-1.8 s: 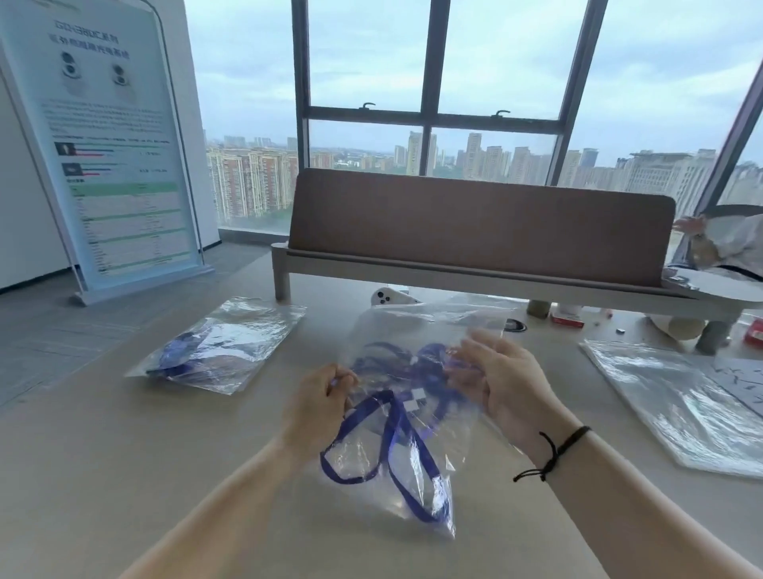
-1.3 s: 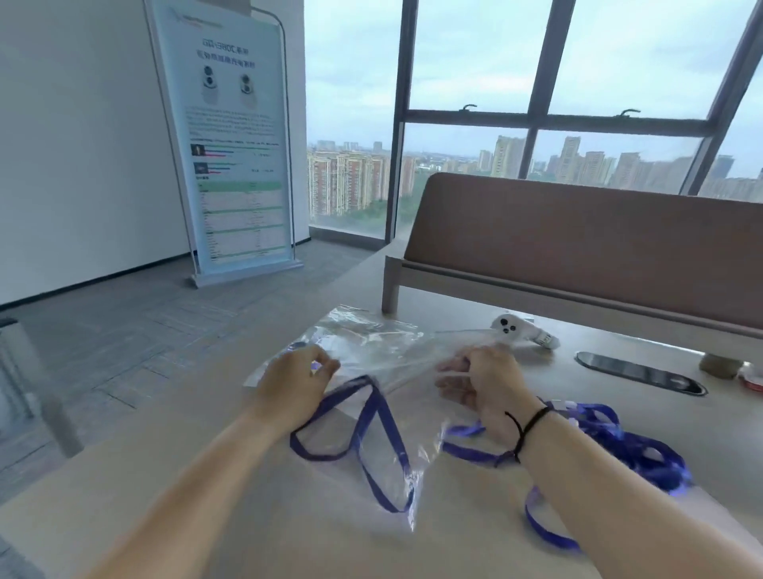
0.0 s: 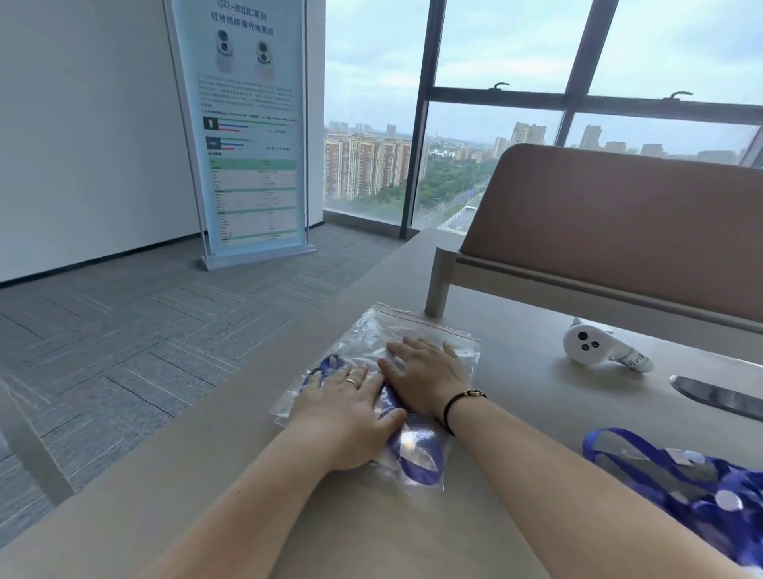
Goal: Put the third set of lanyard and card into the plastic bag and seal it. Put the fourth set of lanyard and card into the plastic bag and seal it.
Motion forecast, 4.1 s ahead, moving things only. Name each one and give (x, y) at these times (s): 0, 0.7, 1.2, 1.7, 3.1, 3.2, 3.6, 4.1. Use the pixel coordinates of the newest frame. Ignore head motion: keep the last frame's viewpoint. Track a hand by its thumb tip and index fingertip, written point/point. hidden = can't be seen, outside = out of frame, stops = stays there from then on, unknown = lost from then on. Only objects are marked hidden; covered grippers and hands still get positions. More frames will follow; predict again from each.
left hand: (402, 404)/(380, 360) (756, 578)/(712, 562) outside outside outside outside outside outside
right hand: (381, 356)/(387, 349) outside outside outside outside outside outside outside

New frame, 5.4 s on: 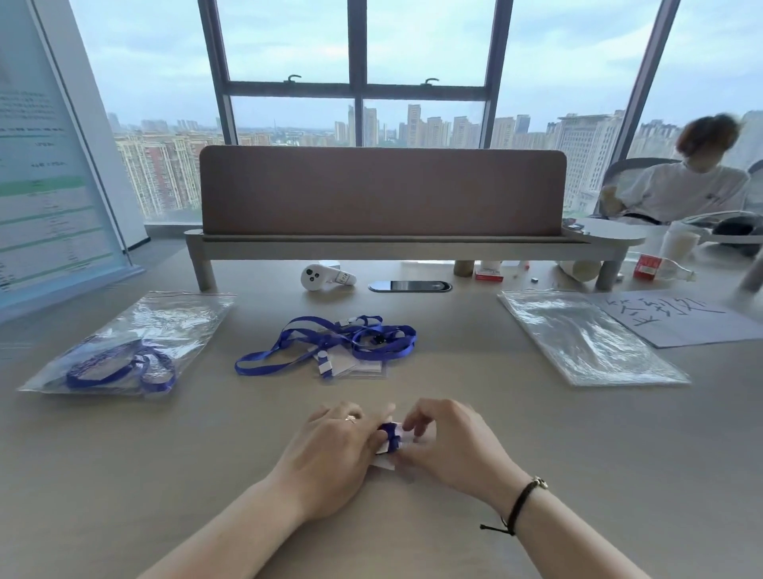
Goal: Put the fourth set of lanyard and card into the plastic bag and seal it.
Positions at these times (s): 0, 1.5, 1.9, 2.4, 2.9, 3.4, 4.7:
clear card holder with white card: (387, 451) (370, 439) stops
blue lanyard: (385, 438) (336, 431) stops
clear zip bag: (584, 338) (584, 338) (587, 342) (501, 397) (473, 380) (505, 409) (488, 384)
left hand: (383, 427)/(395, 400) (549, 382)/(534, 356) (553, 360)/(546, 374) (467, 345)/(459, 337) (406, 356)/(403, 351) (448, 444)/(431, 388) (399, 421)/(385, 370)
right hand: (392, 452)/(407, 430) (586, 371)/(585, 380) (574, 361)/(573, 369) (557, 429)/(555, 434) (575, 416)/(581, 414) (424, 378)/(444, 392) (452, 382)/(452, 386)

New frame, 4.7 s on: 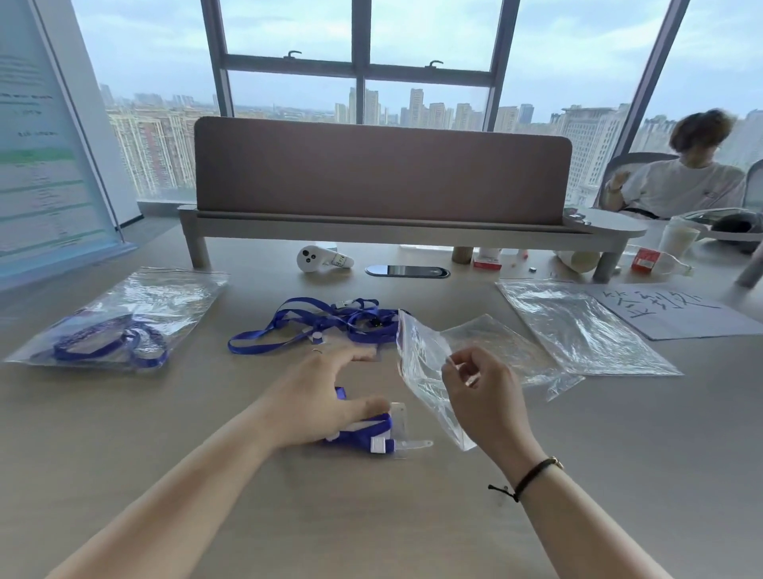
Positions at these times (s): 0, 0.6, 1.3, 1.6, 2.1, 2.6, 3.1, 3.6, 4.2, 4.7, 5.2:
clear card holder with white card: (370, 424) (367, 430) (355, 434) (349, 436) (372, 392) (397, 401) (408, 390) (435, 409) (441, 395) (451, 398) (435, 392)
blue lanyard: (361, 430) (366, 430) (364, 429) (356, 425) (373, 382) (399, 389) (396, 394) (418, 400) (420, 385) (403, 338) (386, 349)
clear zip bag: (483, 370) (488, 371) (490, 371) (488, 371) (479, 366) (476, 372) (510, 383) (529, 403) (517, 388) (436, 354) (404, 344)
left hand: (394, 402)/(381, 352) (382, 451)/(377, 398) (385, 457)/(366, 389) (386, 452)/(363, 402) (409, 407)/(385, 347) (429, 410)/(394, 371) (424, 379)/(427, 366) (437, 370)/(438, 392) (441, 357)/(419, 375) (417, 287)/(428, 298) (404, 241)/(415, 258)
right hand: (448, 366)/(447, 370) (442, 384)/(443, 386) (441, 385)/(443, 386) (441, 385)/(442, 385) (438, 386)/(438, 387) (429, 387)/(427, 393) (423, 386)/(424, 384) (443, 381)/(443, 376) (446, 369)/(452, 364) (412, 304)/(413, 320) (413, 239)/(424, 230)

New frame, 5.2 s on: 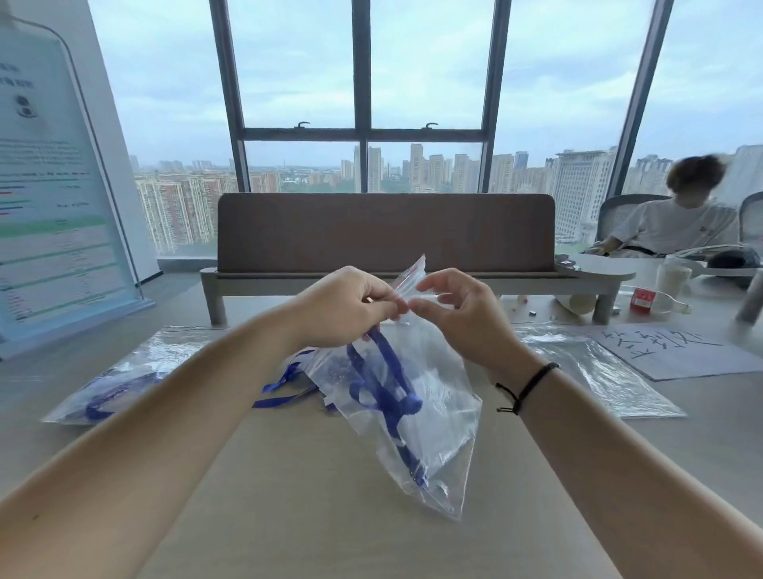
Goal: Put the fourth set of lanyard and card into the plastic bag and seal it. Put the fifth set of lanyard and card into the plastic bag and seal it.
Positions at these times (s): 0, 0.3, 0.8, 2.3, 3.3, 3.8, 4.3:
clear card holder with white card: (435, 439) (441, 440) (375, 432) (205, 448) hidden hidden hidden
blue lanyard: (387, 400) (382, 421) (357, 391) (197, 425) (154, 416) (160, 406) (139, 398)
clear zip bag: (405, 394) (407, 383) (409, 354) (220, 398) (163, 375) (158, 375) (155, 376)
blue lanyard: hidden hidden hidden hidden (374, 378) (374, 378) (349, 379)
left hand: (400, 303)/(410, 316) (379, 315)/(361, 331) (329, 281)/(338, 275) (145, 373)/(159, 372) (139, 377)/(144, 363) (149, 377)/(150, 363) (318, 387)/(323, 377)
right hand: (408, 300)/(418, 291) (424, 292)/(433, 284) (443, 263)/(447, 261) (282, 329)/(272, 316) (146, 375)/(156, 369) (161, 380)/(169, 370) (351, 385)/(351, 383)

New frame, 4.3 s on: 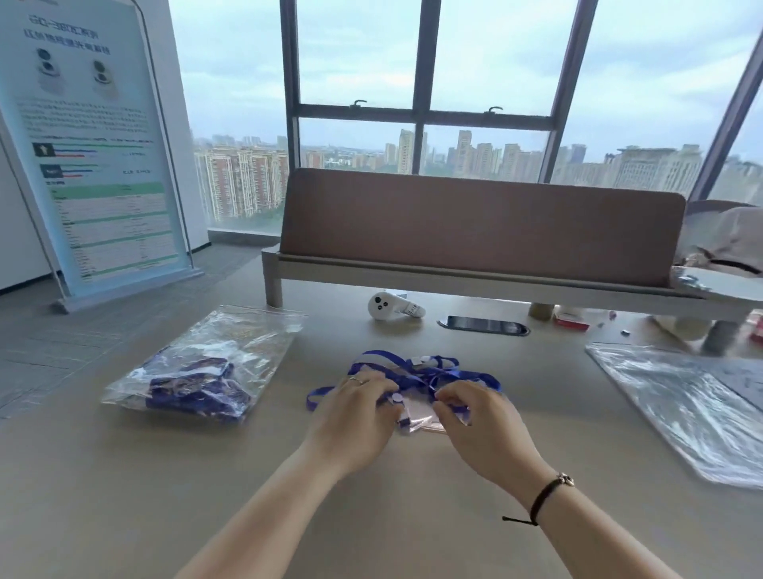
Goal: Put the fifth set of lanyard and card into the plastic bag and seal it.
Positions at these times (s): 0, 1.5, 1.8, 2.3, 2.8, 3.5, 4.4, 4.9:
blue lanyard: (417, 388) (455, 428) (458, 432) (456, 434) (386, 418) (358, 407) (425, 407) (525, 525)
clear card holder with white card: (423, 417) (423, 417) (423, 417) (423, 417) (423, 417) (411, 412) (451, 485) (531, 536)
left hand: (398, 403)/(402, 390) (419, 445)/(426, 434) (425, 442)/(424, 432) (478, 444)/(472, 455) (369, 359)/(394, 385) (358, 374)/(364, 379) (417, 412)/(439, 402) (516, 521)/(523, 502)
right hand: (437, 406)/(435, 402) (496, 425)/(489, 418) (493, 423)/(494, 423) (497, 420)/(500, 414) (412, 474)/(415, 460) (395, 418)/(424, 389) (469, 526)/(480, 448) outside/(530, 468)

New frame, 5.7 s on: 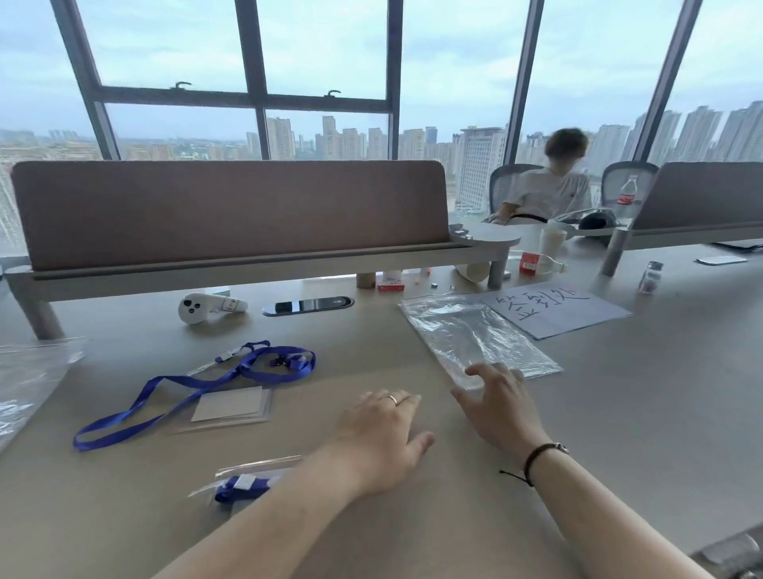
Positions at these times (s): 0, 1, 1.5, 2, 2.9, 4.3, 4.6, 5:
clear zip bag: (477, 340) (454, 383) (428, 383) (440, 377) (479, 362) (431, 436) (425, 439) (399, 426)
clear zip bag: hidden hidden (463, 398) (476, 383) (510, 384) (501, 398) stops
left hand: (432, 427)/(420, 385) (425, 367)/(422, 370) (394, 338)/(396, 344) (404, 364)/(396, 367) (438, 361)/(427, 363) (319, 453)/(320, 428) (315, 468)/(311, 441) (288, 430)/(290, 430)
right hand: (454, 387)/(466, 371) (428, 394)/(426, 407) (424, 406)/(431, 418) (437, 417)/(448, 424) (452, 394)/(449, 398) (337, 414)/(365, 434) (290, 425)/(314, 442) (292, 461)/(309, 468)

